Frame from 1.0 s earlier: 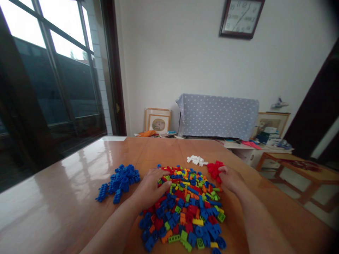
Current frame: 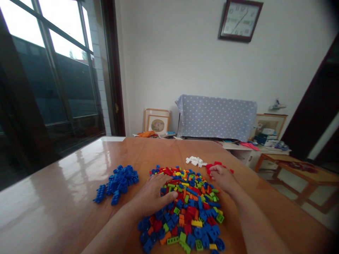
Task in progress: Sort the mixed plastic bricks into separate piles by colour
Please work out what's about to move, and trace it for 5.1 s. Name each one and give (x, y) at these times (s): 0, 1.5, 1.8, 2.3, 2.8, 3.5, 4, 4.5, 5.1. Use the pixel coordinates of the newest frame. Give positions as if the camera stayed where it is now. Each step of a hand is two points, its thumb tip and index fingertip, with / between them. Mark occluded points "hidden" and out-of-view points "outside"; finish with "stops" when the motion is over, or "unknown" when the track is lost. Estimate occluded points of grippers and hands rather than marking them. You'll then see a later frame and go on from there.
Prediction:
small white brick: hidden hidden hidden hidden hidden (172, 177) (187, 165) hidden hidden
left hand: (175, 196)/(174, 179) (174, 200)/(178, 197) (168, 182)/(170, 179) (186, 247)/(186, 193) (183, 233)/(186, 195) (187, 240)/(182, 192) (186, 241)/(180, 195) (185, 240)/(180, 192) (174, 212)/(175, 193)

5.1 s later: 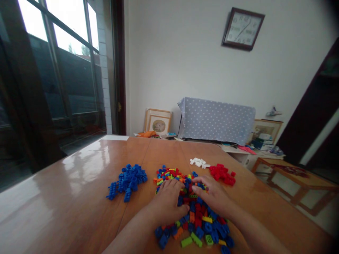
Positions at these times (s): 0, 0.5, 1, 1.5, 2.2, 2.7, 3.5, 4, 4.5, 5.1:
small blue brick: hidden hidden hidden hidden hidden hidden (185, 182) (207, 171) (202, 174) (198, 177)
small blue brick: hidden hidden hidden hidden hidden hidden hidden (181, 178) (178, 177) (170, 172)
left hand: (187, 209)/(187, 191) (169, 179)/(173, 173) (163, 172)/(165, 169) (164, 172)/(165, 169) (164, 170)/(164, 169) (164, 170)/(165, 170) (185, 188)/(189, 177) (183, 181)/(183, 176) (182, 181)/(181, 175) (172, 175)/(172, 170)
right hand: (195, 188)/(192, 184) (189, 236)/(187, 192) (168, 253)/(167, 202) (172, 223)/(171, 196) (160, 243)/(154, 222) (167, 231)/(159, 226) (186, 180)/(185, 178) (207, 171)/(206, 170) (203, 174)/(200, 171) (199, 176)/(196, 175)

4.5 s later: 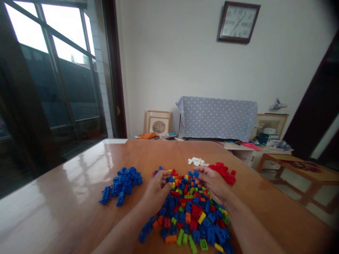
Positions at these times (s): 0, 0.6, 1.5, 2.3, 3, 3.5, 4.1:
small blue brick: (196, 174) (192, 178) (193, 175) (193, 176) (183, 189) hidden hidden
small blue brick: (170, 179) (162, 174) hidden hidden hidden hidden hidden
left hand: (173, 184)/(174, 176) (164, 178)/(165, 172) (147, 185)/(153, 184) unknown
right hand: (197, 175)/(195, 171) (192, 178)/(190, 176) (195, 176)/(192, 174) (194, 176)/(192, 175) (183, 187)/(183, 188) (185, 185)/(183, 183) (189, 180)/(187, 180)

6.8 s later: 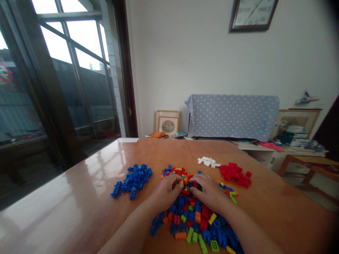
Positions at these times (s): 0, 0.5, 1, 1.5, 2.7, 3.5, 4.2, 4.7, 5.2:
small blue brick: hidden (188, 184) (182, 183) (165, 177) hidden hidden hidden hidden hidden
left hand: (182, 185)/(185, 183) (186, 187)/(188, 181) (183, 187)/(185, 180) (164, 180)/(167, 176) (152, 180)/(156, 180) (156, 182)/(159, 183) (160, 180)/(164, 179) (165, 189)/(167, 186) (149, 174)/(152, 172)
right hand: (192, 189)/(189, 183) (192, 188)/(186, 181) (193, 188)/(186, 185) (196, 183)/(190, 182) (203, 176)/(200, 173) (205, 175)/(201, 173) (204, 175)/(200, 175) (200, 178)/(196, 180) (200, 177)/(198, 181)

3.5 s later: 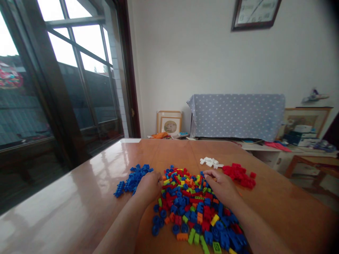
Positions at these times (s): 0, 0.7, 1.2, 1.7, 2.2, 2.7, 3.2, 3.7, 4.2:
left hand: (158, 182)/(161, 183) (161, 180)/(166, 180) (166, 189)/(169, 186) (151, 174)/(154, 172) (155, 182)/(158, 184) (149, 188)/(152, 186) (154, 180)/(157, 181) (156, 179)/(160, 180) (166, 188)/(172, 183)
right hand: (207, 175)/(203, 174) (206, 176)/(202, 176) (201, 179)/(198, 180) (202, 177)/(200, 181) (201, 176)/(208, 187) (200, 176)/(207, 186) stops

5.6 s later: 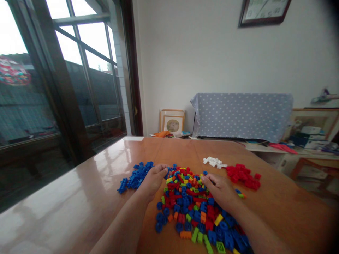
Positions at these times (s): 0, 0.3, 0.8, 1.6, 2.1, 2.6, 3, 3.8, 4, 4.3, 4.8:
small blue brick: hidden hidden hidden hidden hidden hidden hidden (169, 170) (150, 165) (153, 166) hidden
left hand: (170, 170)/(171, 173) (172, 171)/(172, 170) (193, 185)/(188, 182) (169, 168)/(171, 169) (181, 176)/(181, 171) (188, 181)/(192, 176) (185, 199)/(190, 189) (172, 173)/(171, 171) (154, 165)/(154, 162) (157, 164)/(156, 160) (182, 181)/(182, 173)
right hand: (203, 177)/(208, 188) (203, 177)/(209, 188) (196, 189)/(195, 192) (229, 172)/(225, 173) (221, 183)/(220, 185) (208, 179)/(203, 178) (206, 182)/(203, 185) (207, 178)/(206, 184) (207, 178)/(206, 184) (207, 178)/(206, 184) (210, 172)/(207, 172)

